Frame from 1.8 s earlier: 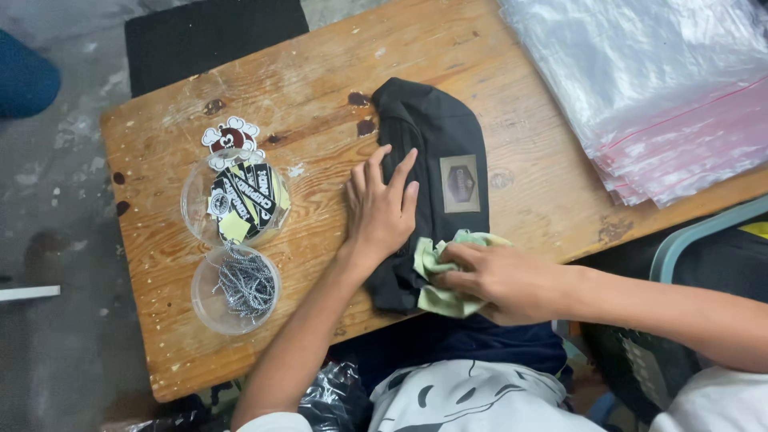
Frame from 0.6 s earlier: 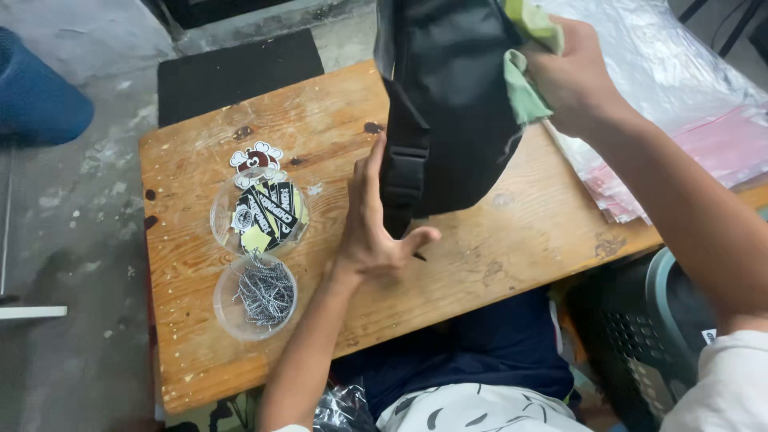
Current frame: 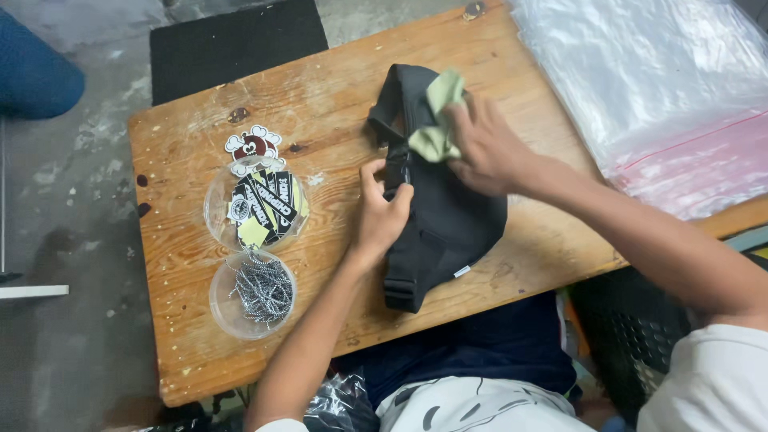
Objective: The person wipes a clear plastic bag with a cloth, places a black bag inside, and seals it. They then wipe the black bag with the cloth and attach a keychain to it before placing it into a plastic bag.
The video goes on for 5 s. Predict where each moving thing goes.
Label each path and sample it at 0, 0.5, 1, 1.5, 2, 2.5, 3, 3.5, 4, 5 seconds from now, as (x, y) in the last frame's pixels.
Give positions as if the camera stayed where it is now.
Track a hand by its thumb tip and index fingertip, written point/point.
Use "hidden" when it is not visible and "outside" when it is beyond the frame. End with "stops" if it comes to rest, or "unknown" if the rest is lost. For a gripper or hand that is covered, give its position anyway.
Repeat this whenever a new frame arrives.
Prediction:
black waist bag: (442, 202) (451, 164) (452, 190) (448, 199) (441, 202) (445, 200) (447, 204) (450, 198) (453, 206) (456, 201)
green cloth: (439, 118) (436, 189) (441, 275) (414, 112) (466, 157) (461, 130) (388, 98) (438, 277) (496, 122) (499, 128)
left hand: (409, 188)/(388, 163) (422, 191)/(391, 156) (413, 193)/(377, 145) (419, 200)/(427, 163) (418, 199)/(429, 167) (419, 202)/(431, 171) (418, 201)/(419, 171) (413, 194)/(420, 167) (436, 203)/(425, 160) (396, 166)/(417, 145)
right hand: (452, 162)/(448, 111) (458, 230)/(434, 197) (474, 311)/(454, 285) (440, 131)/(419, 111) (486, 193)/(472, 158) (484, 159)/(458, 120) (402, 113)/(383, 98) (444, 300)/(438, 297) (513, 160)/(505, 134) (487, 172)/(505, 131)

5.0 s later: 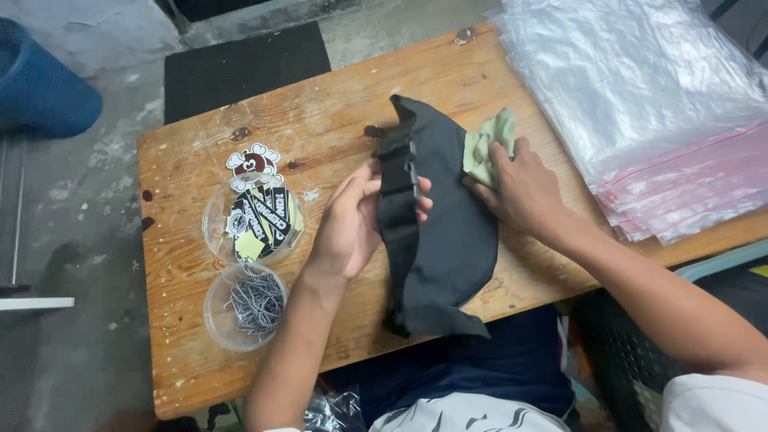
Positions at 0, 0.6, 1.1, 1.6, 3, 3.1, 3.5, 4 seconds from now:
black waist bag: (439, 216) (451, 223) (444, 216) (449, 208) (437, 210) (435, 200) (436, 202) (441, 205)
green cloth: (487, 146) (486, 146) (491, 147) (471, 184) (386, 114) (376, 76) (422, 81) (420, 77)
left hand: (381, 182)/(402, 163) (448, 202)/(439, 190) (423, 199)/(401, 175) (431, 187)/(448, 176) (447, 220)/(382, 176) (447, 221)/(380, 173) (451, 221)/(385, 172) (459, 235)/(395, 168)
right hand: (477, 189)/(494, 150) (479, 192)/(492, 149) (488, 192)/(500, 152) (429, 222)/(456, 178) (398, 125)/(386, 108) (374, 99)/(381, 79) (427, 104)/(432, 89) (436, 106)/(428, 96)

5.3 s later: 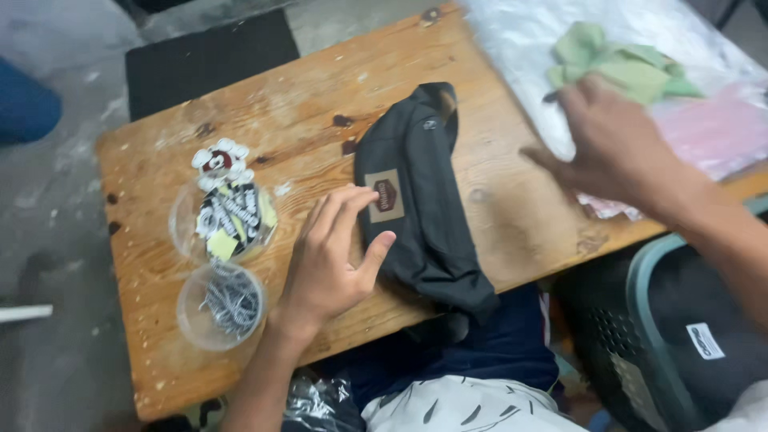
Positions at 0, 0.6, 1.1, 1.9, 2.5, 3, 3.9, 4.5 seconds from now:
black waist bag: (420, 199) (388, 159) (408, 175) (406, 173) (413, 181) (415, 171) stops
left hand: (389, 234)/(376, 198) (436, 285)/(403, 263) (382, 253)/(362, 225) (346, 195)/(392, 181) (346, 196)/(373, 192) (291, 273)/(290, 258) (100, 302)/(126, 276) (120, 287)/(152, 269)
right hand: (519, 152)/(548, 100) (404, 133)/(420, 134) (437, 188)/(450, 173) (431, 183)/(450, 178) (445, 184)/(455, 178) (408, 177)/(443, 158) (194, 283)/(185, 279) (101, 167)/(113, 169)

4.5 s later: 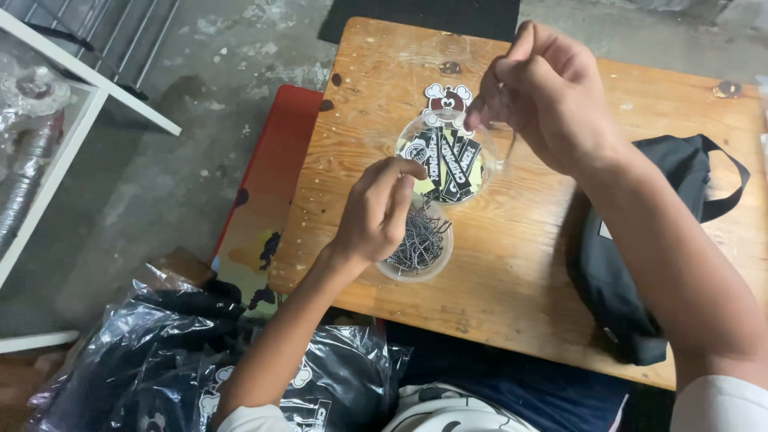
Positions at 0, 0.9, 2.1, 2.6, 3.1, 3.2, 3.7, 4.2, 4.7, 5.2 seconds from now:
skull-and-crossbones tag: (448, 102) (461, 95) (681, 289) (675, 288) (665, 289) (666, 289) (664, 287) (656, 293) (666, 283) (694, 295)
thin tag string: (511, 142) hidden hidden hidden hidden hidden hidden (701, 292) (705, 283) (723, 273)
left hand: (407, 178)/(423, 175) (469, 155)/(478, 154) (697, 293)/(692, 294) (695, 289)/(686, 294) (680, 290)/(672, 295) (683, 291)/(677, 296) (675, 291)/(674, 285) (672, 292)/(668, 282) (685, 285)/(710, 258) (732, 271)/(746, 267)
right hand: (493, 70)/(512, 79) (481, 87)/(479, 82) (714, 282)/(707, 272) (702, 293)/(691, 285) (699, 293)/(708, 264) (700, 292)/(709, 267) (698, 298)/(695, 286) (727, 286)/(723, 281) (720, 282)/(721, 277) (709, 286)/(708, 281)

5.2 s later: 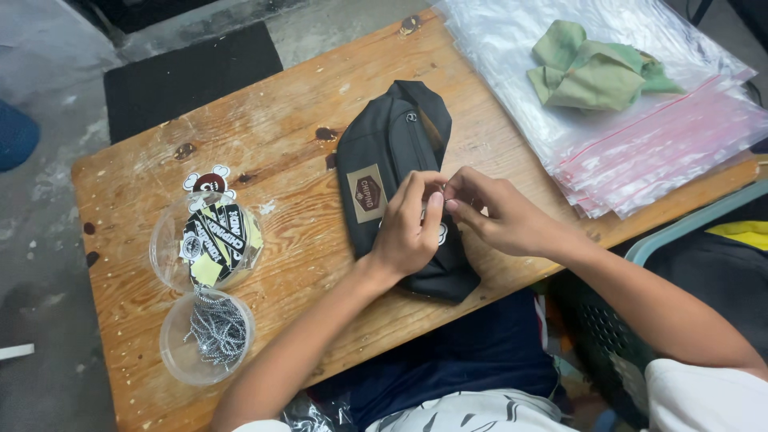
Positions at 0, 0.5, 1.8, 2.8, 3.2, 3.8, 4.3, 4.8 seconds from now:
thin tag string: (444, 192) (444, 201) (454, 198) (458, 210) stops
left hand: (436, 192)/(446, 180) (439, 207)/(442, 212) (449, 200)/(454, 195) (452, 203)/(452, 208) (449, 209)/(459, 212) (453, 214)/(453, 211) stops
right hand: (451, 205)/(448, 201) (449, 202)/(448, 198) (460, 196)/(464, 199) (467, 227)/(469, 219) (470, 210)/(470, 212) stops

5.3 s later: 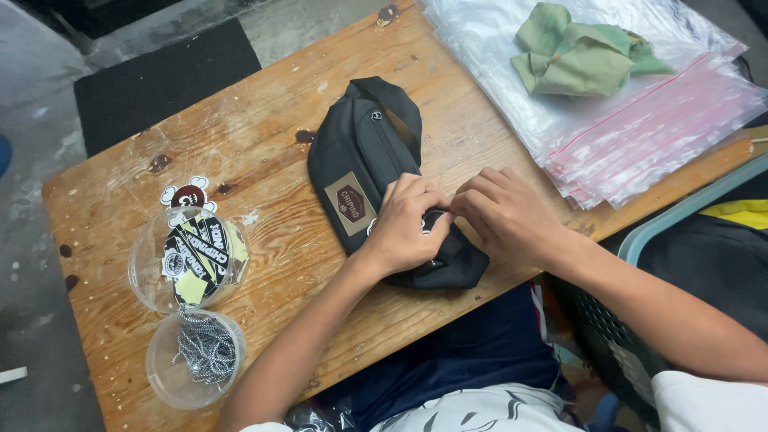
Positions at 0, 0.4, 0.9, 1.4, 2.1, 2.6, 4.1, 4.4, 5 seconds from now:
thin tag string: (445, 209) (450, 214) (443, 217) (431, 218) hidden hidden hidden hidden hidden
left hand: (450, 219)/(452, 216) (450, 217)/(449, 215) (415, 183)/(453, 180) (405, 191)/(444, 166) (406, 190)/(447, 176) (405, 189)/(444, 168) (429, 215)/(437, 171) (422, 211)/(436, 170) (439, 222)/(440, 210)
right hand: (453, 209)/(454, 207) (463, 220)/(467, 220) (463, 215)/(466, 209) (437, 225)/(423, 218) (436, 224)/(429, 224) (438, 231)/(427, 231) (453, 215)/(435, 211) (440, 225)/(429, 230) (454, 211)/(446, 215)

